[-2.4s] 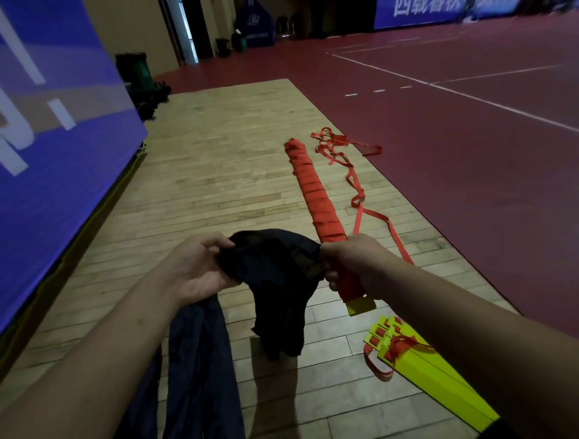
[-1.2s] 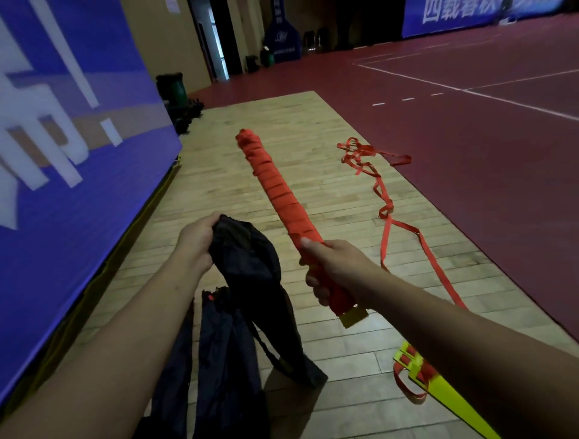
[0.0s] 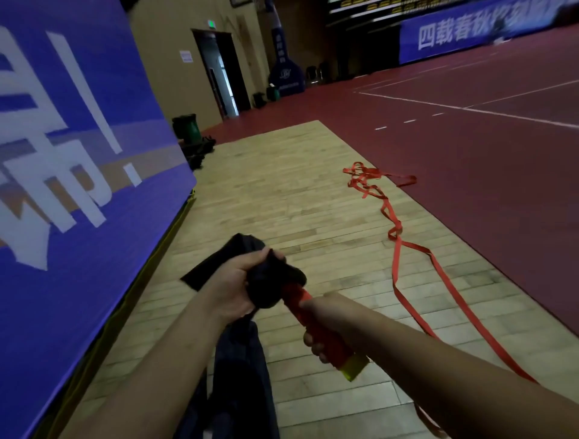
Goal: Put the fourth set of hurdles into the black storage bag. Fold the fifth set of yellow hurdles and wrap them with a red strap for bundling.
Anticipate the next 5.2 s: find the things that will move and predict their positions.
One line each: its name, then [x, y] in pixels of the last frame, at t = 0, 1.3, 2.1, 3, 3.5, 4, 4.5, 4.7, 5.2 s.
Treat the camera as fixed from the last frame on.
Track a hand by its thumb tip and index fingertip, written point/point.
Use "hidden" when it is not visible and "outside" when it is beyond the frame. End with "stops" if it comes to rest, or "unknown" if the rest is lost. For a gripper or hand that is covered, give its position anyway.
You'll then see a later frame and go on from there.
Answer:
black storage bag: [249, 262] [296, 384] [299, 345] [272, 432] [267, 419] stops
set of yellow hurdle slats: [479, 429] [479, 429] [479, 429] [479, 429] [479, 429] [534, 435] [508, 418] [479, 382] [400, 341]
left hand: [273, 253]/[283, 264] [274, 268]/[278, 265] [290, 304]/[288, 302] [265, 370]/[245, 365] [375, 380]/[375, 383] [470, 423]/[469, 428] [451, 398]/[443, 402] [418, 365]/[410, 353] [296, 262]/[311, 254]
right hand: [300, 304]/[303, 322] [293, 319]/[289, 328] [284, 296]/[294, 284] [277, 407]/[288, 396] [450, 397]/[457, 391] [517, 423]/[525, 407] [488, 408]/[489, 400] [459, 370]/[461, 358] [388, 307]/[401, 301]

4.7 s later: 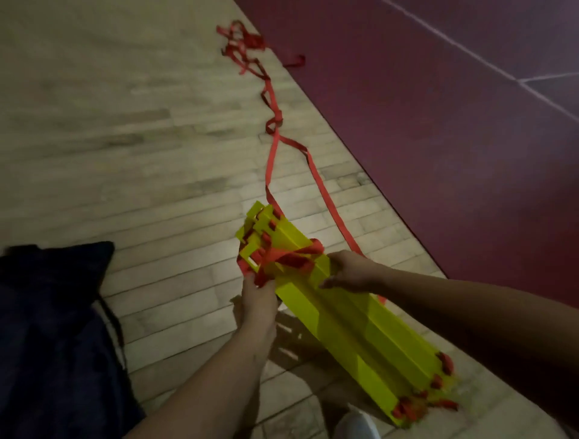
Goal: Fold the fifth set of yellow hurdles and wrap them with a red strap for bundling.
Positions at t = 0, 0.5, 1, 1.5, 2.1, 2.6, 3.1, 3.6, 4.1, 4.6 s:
set of yellow hurdle slats: [339, 312] [171, 396] outside outside hidden hidden hidden hidden hidden hidden
left hand: [275, 283]/[269, 270] outside outside outside outside/[65, 215] outside outside unknown
right hand: [318, 286]/[322, 270] [210, 244]/[244, 227] [95, 381]/[141, 315] [133, 352]/[152, 312] outside outside/[110, 186] outside/[44, 256] [68, 236]/[123, 254] outside outside

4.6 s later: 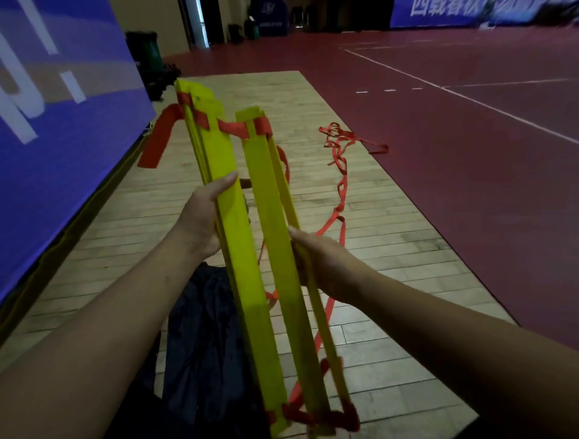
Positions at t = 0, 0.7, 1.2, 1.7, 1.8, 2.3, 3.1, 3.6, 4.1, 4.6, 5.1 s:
set of yellow hurdle slats: [262, 262] [281, 260] [291, 251] [282, 248] [279, 253] [279, 257] [314, 259] [323, 261] [315, 273] [309, 264] [356, 211]
long red strap: [339, 210] [339, 210] [339, 210] [339, 210] [339, 210] [339, 210] [339, 210] [339, 210] [339, 210] [339, 210] [326, 225]
left hand: [238, 173]/[247, 187] [261, 179]/[282, 200] [292, 187]/[290, 193] [260, 180]/[276, 180] [254, 179]/[270, 184] [251, 175]/[249, 189] [170, 173]/[180, 183] [212, 190]/[222, 197] [242, 174]/[258, 180] [236, 162]/[246, 179] [295, 270]/[298, 268]
right hand: [280, 228]/[273, 253] [285, 221]/[288, 247] [272, 249]/[299, 260] [297, 246]/[297, 257] [295, 239]/[293, 253] [256, 272]/[279, 258] [331, 282]/[333, 277] [330, 278]/[338, 274] [303, 287]/[317, 293] [278, 259]/[289, 255] [339, 202]/[341, 202]

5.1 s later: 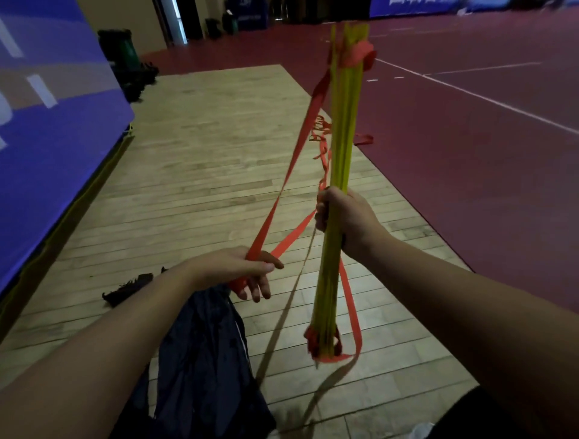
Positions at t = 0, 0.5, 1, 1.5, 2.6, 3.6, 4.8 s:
set of yellow hurdle slats: [337, 204] [362, 202] [313, 253] [357, 308] [348, 280] [350, 273] [330, 276]
long red strap: [308, 220] [316, 216] [314, 214] [314, 219] [300, 210] [310, 204] [305, 206]
left hand: [278, 267]/[282, 265] [329, 300]/[315, 271] [262, 280]/[262, 256] [279, 294]/[288, 276] [250, 203]/[251, 209] [276, 188]/[281, 215] [267, 185]/[270, 218]
right hand: [318, 196]/[321, 196] [354, 179]/[361, 185] [318, 221]/[335, 228] [313, 305]/[313, 319] [314, 287]/[325, 291] [293, 253]/[306, 257] [273, 242]/[285, 247]

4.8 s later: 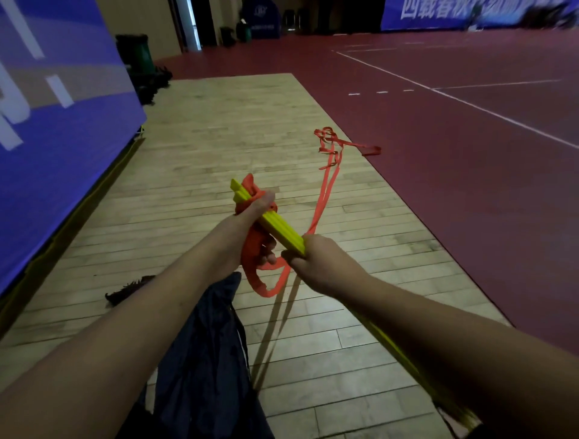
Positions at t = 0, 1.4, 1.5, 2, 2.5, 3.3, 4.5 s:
set of yellow hurdle slats: [339, 290] [299, 276] [298, 279] [321, 278] [306, 270] [309, 271] [300, 269]
left hand: [280, 196]/[281, 229] [257, 189]/[270, 201] [260, 192]/[271, 202] [276, 207]/[270, 234] [266, 213]/[271, 216] [260, 186]/[268, 228] [247, 187]/[254, 192]
right hand: [282, 252]/[294, 258] [274, 256]/[270, 266] [275, 261]/[272, 275] [275, 256]/[291, 254] [277, 275]/[280, 265] [286, 265]/[275, 265] [271, 259]/[270, 270]

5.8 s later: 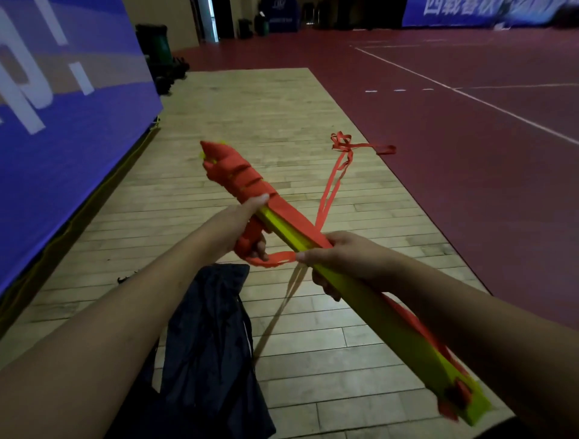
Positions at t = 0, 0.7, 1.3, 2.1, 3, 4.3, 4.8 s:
set of yellow hurdle slats: [335, 272] [321, 265] [308, 260] [314, 265] [316, 271] [343, 281] [293, 267]
long red strap: [322, 215] [321, 216] [321, 216] [325, 214] [320, 210] [333, 210] [338, 214]
left hand: [268, 193]/[271, 223] [278, 183]/[284, 211] [268, 185]/[273, 193] [275, 191]/[273, 216] [290, 202]/[282, 223] [294, 213]/[291, 252] [249, 194]/[261, 214]
right hand: [298, 258]/[304, 261] [310, 273]/[309, 276] [300, 247]/[292, 259] [290, 268]/[294, 253] [290, 264]/[298, 247] [300, 266]/[310, 247] [294, 226]/[296, 243]

